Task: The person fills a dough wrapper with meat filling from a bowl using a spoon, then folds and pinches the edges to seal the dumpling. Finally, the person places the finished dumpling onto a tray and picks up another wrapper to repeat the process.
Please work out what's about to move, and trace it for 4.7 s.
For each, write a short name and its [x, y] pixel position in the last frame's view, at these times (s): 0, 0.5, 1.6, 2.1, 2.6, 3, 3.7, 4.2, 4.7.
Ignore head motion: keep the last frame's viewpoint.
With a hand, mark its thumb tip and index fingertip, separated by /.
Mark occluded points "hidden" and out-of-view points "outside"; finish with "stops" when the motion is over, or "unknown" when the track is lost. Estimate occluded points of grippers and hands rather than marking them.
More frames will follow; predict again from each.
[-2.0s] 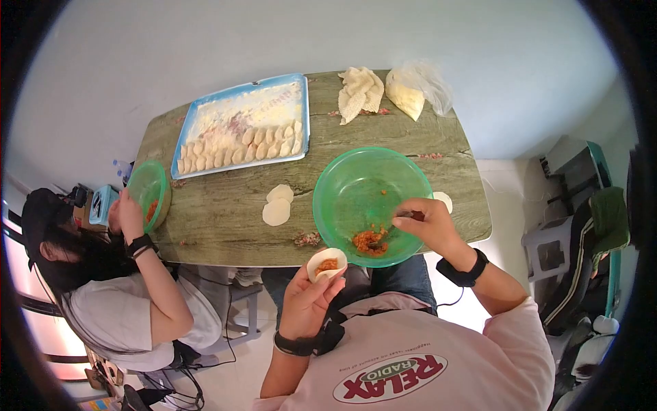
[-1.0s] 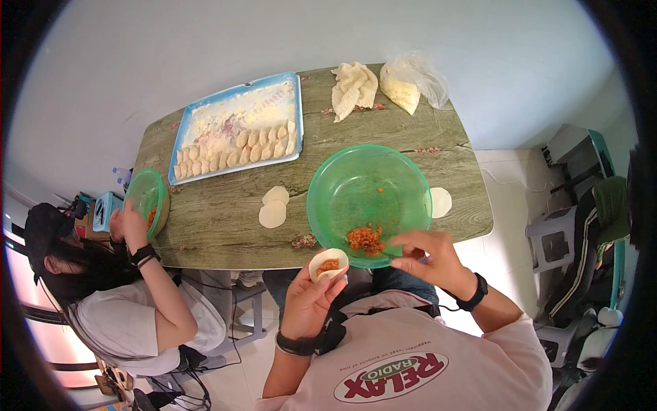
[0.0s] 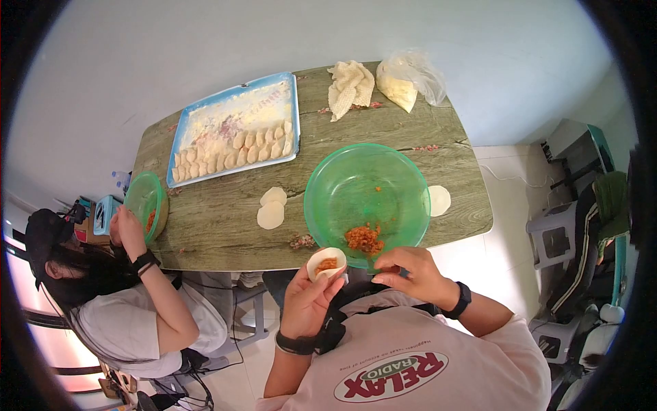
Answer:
dough wrapper with filling (dumpling): [326, 264] [331, 262] [367, 263] [368, 265] [364, 266] [365, 269] [364, 274] [365, 278] [373, 274]
left hand: [324, 275]/[325, 254] [335, 275]/[331, 248] [373, 271]/[369, 247] [373, 272]/[372, 250] [368, 270]/[366, 250] [371, 275]/[368, 253] [377, 280]/[366, 245] [378, 282]/[366, 246] [372, 282]/[367, 260]
right hand: [375, 284]/[378, 264] [387, 269]/[387, 251] [390, 262]/[388, 253] [390, 261]/[391, 254] [387, 260]/[389, 256] [386, 264]/[385, 252] [384, 268]/[386, 260] [380, 273]/[385, 266] [378, 284]/[372, 253]

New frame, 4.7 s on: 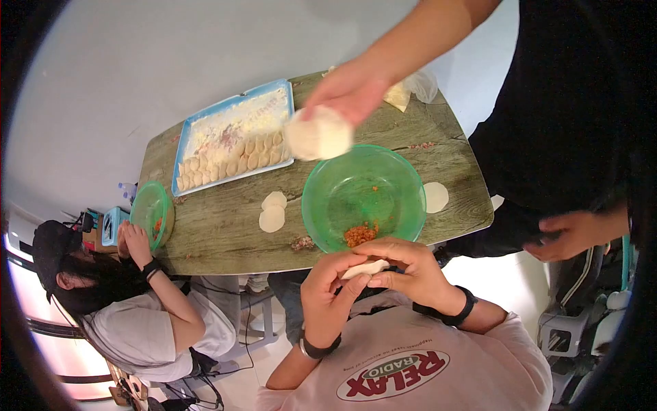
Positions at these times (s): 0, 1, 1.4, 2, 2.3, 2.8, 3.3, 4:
left hand: [365, 277]/[359, 256] [348, 275]/[343, 269] [350, 278]/[343, 272] [352, 275]/[344, 273] [355, 276]/[346, 273] [356, 276]/[349, 273] [360, 275]/[352, 270] [363, 274]/[355, 271]

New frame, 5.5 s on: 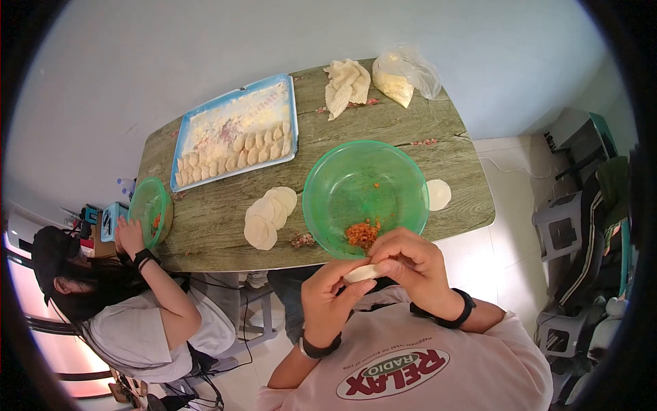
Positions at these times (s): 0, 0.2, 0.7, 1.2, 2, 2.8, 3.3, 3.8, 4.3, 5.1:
dough wrapper with filling (dumpling): [362, 273] [360, 270] [361, 269] [367, 269] [354, 277] [354, 277] [354, 271] [367, 288] [370, 306] [354, 265]
left hand: [368, 283]/[362, 260] [365, 281]/[360, 259] [365, 279]/[357, 258] [378, 287]/[360, 258] [318, 275]/[363, 232] [326, 263]/[359, 244] [316, 249]/[363, 243] [338, 261]/[381, 250] [363, 282]/[385, 278] [365, 266]/[367, 235]
right hand: [378, 266]/[376, 259] [382, 261]/[379, 257] [383, 262]/[380, 260] [384, 268]/[374, 254] [375, 268]/[359, 265] [372, 266]/[363, 259] [380, 249]/[353, 234] [367, 258]/[338, 266] [360, 281]/[342, 282] [389, 216]/[332, 227]

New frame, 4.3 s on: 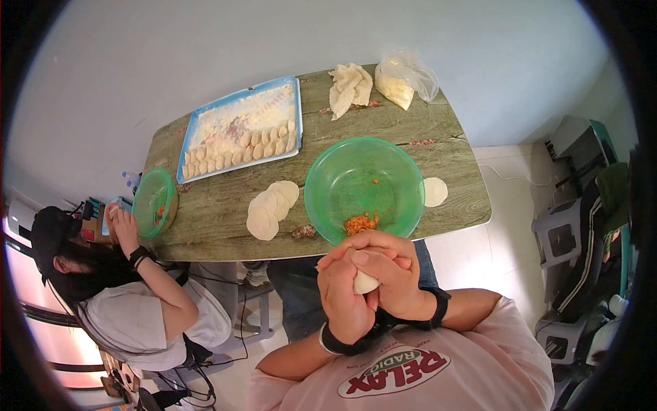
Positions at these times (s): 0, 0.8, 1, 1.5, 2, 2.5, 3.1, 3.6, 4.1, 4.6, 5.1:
dough wrapper with filling (dumpling): [365, 281] [351, 242] [364, 249] [370, 237] [359, 235] [230, 186] hidden hidden hidden hidden hidden
left hand: [360, 257]/[381, 254] [361, 241]/[364, 214] [381, 248]/[369, 215] [363, 243]/[355, 235] [347, 237]/[343, 231] [214, 183]/[221, 179] [222, 133]/[221, 136] [223, 140]/[220, 146] [230, 141]/[230, 141] [233, 140]/[234, 139] [244, 126]/[245, 123]
right hand: [357, 254]/[340, 257] [385, 197]/[332, 207] [388, 193]/[331, 204] [403, 188]/[341, 195] [394, 192]/[340, 199] [492, 184]/[471, 171] [465, 198]/[469, 192] [465, 197]/[467, 192] [465, 197]/[465, 194] [464, 198]/[464, 195] [460, 197]/[464, 191]

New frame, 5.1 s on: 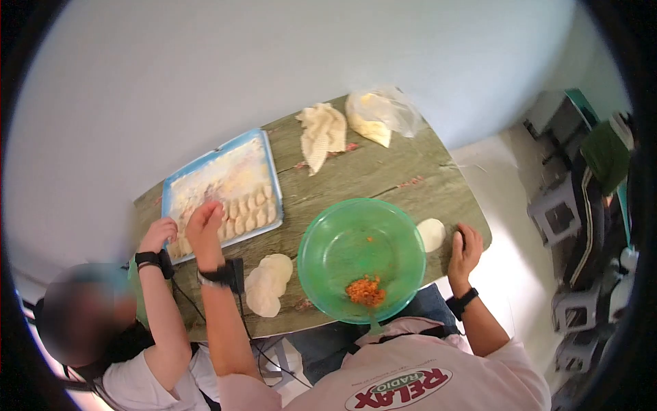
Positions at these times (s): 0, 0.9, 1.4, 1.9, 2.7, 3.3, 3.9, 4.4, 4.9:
metal fork: [373, 316] [373, 316] [373, 316] [369, 314] [387, 285] [383, 268] [375, 290] [384, 282] [381, 289]
round dough wrapper: [430, 235] [432, 237] [365, 287] [317, 305] [321, 307] [322, 307] [322, 307] [318, 307] [349, 304]
left hand: [219, 211]/[218, 206] [316, 327]/[318, 318] [342, 307]/[349, 280] [308, 308]/[314, 292] [316, 310]/[319, 293] [316, 310]/[320, 293] [317, 308]/[320, 293] [303, 311]/[315, 292] [324, 304]/[347, 284]
right hand: [458, 235]/[461, 227] [434, 237]/[439, 229] [378, 274]/[377, 262] [387, 334]/[369, 334] [383, 289]/[389, 283] [402, 275]/[394, 267] [391, 292]/[383, 288] [413, 275]/[405, 274] [422, 296]/[408, 291]

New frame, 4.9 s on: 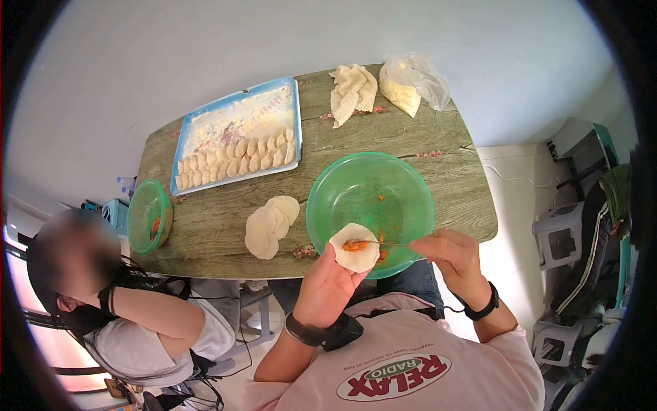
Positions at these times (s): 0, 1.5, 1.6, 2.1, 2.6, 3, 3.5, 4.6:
metal fork: [386, 244] [409, 207] [407, 221] [402, 240] [402, 241] [404, 246] [405, 250] [397, 250]
round dough wrapper: [354, 248] [337, 256] [337, 257] [338, 260] [339, 261] [340, 261] [341, 261] [359, 266]
left hand: [329, 243]/[355, 230] [314, 254]/[336, 241] [314, 254]/[336, 241] [316, 259]/[335, 246] [318, 260]/[337, 246] unknown
right hand: [427, 255]/[415, 245] [433, 211]/[424, 206] [431, 219]/[423, 215] [425, 230]/[419, 229] [433, 238]/[424, 234] [431, 237]/[424, 235] [434, 242]/[428, 240] [433, 250]/[426, 244]

